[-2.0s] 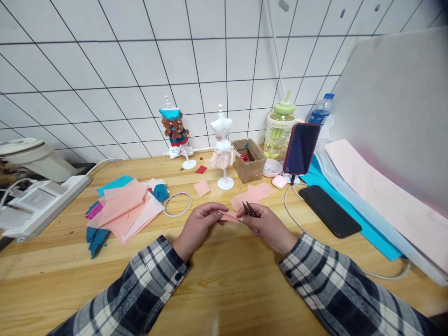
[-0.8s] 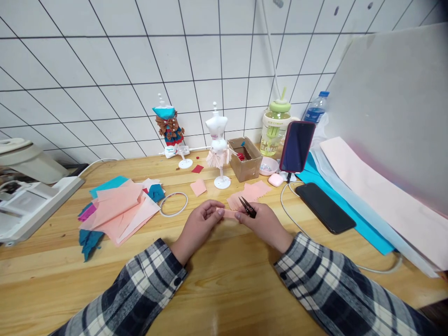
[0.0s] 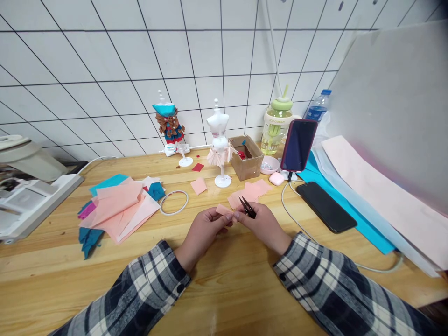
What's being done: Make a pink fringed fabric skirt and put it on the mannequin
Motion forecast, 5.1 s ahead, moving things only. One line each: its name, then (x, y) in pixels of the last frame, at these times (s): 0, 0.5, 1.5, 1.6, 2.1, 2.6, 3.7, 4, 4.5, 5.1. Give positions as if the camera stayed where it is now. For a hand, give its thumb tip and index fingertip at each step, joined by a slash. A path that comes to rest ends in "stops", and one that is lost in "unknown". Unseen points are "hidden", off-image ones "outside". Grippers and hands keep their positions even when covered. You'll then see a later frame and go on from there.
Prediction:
pink fabric strip: (225, 211) (226, 209) (219, 204) (219, 204) (220, 204) (220, 204) (222, 207) stops
black thread snips: (248, 207) (249, 206) (234, 232) (234, 232) (235, 231) (235, 231) (235, 220) stops
left hand: (236, 216)/(234, 220) (234, 216)/(233, 218) (225, 207)/(226, 213) (225, 207)/(226, 214) (227, 210)/(228, 214) (228, 209)/(229, 215) (227, 216)/(229, 215) stops
right hand: (235, 214)/(236, 217) (237, 208)/(238, 213) (229, 221)/(229, 231) (229, 222)/(228, 231) (229, 221)/(227, 227) (229, 220)/(228, 229) (237, 217)/(237, 234) (237, 217)/(239, 234) (236, 218)/(240, 234) (235, 220)/(243, 234)

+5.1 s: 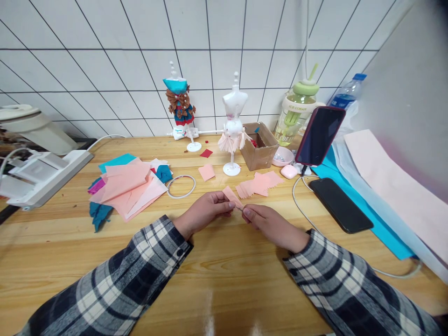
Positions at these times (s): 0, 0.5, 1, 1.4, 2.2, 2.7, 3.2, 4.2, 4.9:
left hand: (237, 207)/(239, 205) (237, 207)/(238, 205) (238, 200)/(235, 204) (236, 198)/(233, 202) (238, 199)/(236, 203) (235, 197)/(234, 199) (235, 201)/(234, 201) (236, 205)/(237, 205) (236, 206)/(237, 205)
right hand: (243, 209)/(250, 223) (243, 209)/(251, 223) (242, 207)/(244, 221) (241, 208)/(242, 221) (241, 207)/(239, 217) (242, 207)/(242, 221) (244, 206)/(239, 218) (244, 208)/(248, 222) (244, 209)/(249, 222)

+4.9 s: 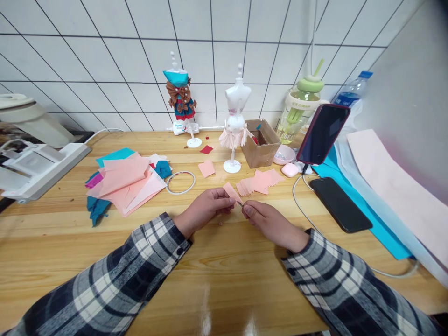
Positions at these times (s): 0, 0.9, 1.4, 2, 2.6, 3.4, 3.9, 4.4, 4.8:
left hand: (236, 203)/(236, 202) (235, 195)/(232, 199) (238, 197)/(236, 201) (237, 194)/(238, 198) (234, 192)/(233, 195) (238, 201)/(237, 204) (237, 202)/(236, 205) (236, 200)/(235, 202) (236, 196)/(235, 198)
right hand: (244, 206)/(249, 220) (244, 206)/(244, 216) (243, 204)/(240, 212) (243, 204)/(239, 213) (242, 205)/(244, 219) (245, 205)/(245, 219) (244, 208)/(247, 221) (242, 207)/(250, 220) (242, 208)/(245, 217)

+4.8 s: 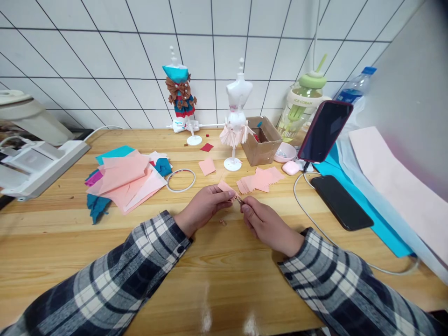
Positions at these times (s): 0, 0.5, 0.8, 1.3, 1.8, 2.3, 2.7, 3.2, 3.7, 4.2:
pink fabric strip: (226, 188) (229, 188) (229, 188) (229, 188) (229, 192) (232, 196) (231, 196) (231, 197) (226, 188) (228, 190)
left hand: (237, 194)/(236, 196) (240, 195)/(241, 197) (240, 195)/(240, 196) (240, 195)/(239, 197) (239, 200)/(237, 203) (243, 207)/(237, 210) (242, 208)/(236, 210) (243, 208)/(236, 209) (237, 193)/(236, 196) (240, 195)/(238, 199)
right hand: (243, 205)/(246, 215) (243, 202)/(245, 214) (242, 203)/(245, 214) (243, 203)/(246, 214) (251, 198)/(251, 215) (244, 205)/(250, 223) (244, 207)/(252, 224) (244, 207)/(251, 223) (245, 205)/(242, 212) (245, 203)/(243, 213)

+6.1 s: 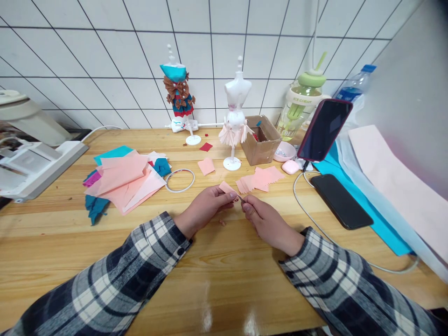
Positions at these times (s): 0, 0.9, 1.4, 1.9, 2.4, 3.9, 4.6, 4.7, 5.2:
pink fabric strip: (228, 189) (197, 173) (197, 178) (198, 178) (200, 178) (207, 189) (226, 193) (227, 193) (229, 198)
black thread snips: (243, 201) (252, 203) (267, 199) stops
left hand: (238, 196)/(237, 199) (210, 177)/(208, 181) (209, 180)/(207, 185) (211, 182)/(208, 186) (212, 182)/(209, 187) (218, 194)/(210, 198) (220, 191)/(222, 196) (222, 194)/(222, 189) (221, 193)/(219, 195)
right hand: (243, 204)/(245, 213) (252, 205)/(246, 196) (224, 208)/(222, 192) (225, 227)/(216, 203) (221, 216)/(215, 217) (228, 185)/(230, 176) (229, 194)/(231, 197) (228, 195)/(232, 198) (228, 198)/(234, 201)

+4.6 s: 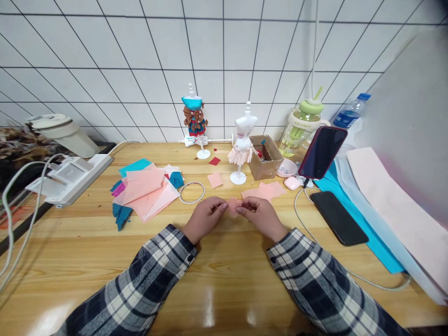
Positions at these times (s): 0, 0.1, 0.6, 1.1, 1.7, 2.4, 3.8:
pink fabric strip: (234, 206) (235, 206) (236, 211) (233, 208) (233, 207) (229, 200) (233, 197)
left hand: (228, 205)/(230, 209) (231, 208)/(231, 203) (230, 207)/(228, 208) (228, 204)/(224, 205) (221, 203)/(221, 202) (208, 193)/(212, 190) (200, 191)/(203, 190)
right hand: (237, 208)/(238, 210) (236, 209)/(239, 211) (235, 212)/(241, 214) (238, 212)/(241, 211) (236, 210)/(239, 200) (247, 202)/(244, 194) (263, 190)/(258, 193)

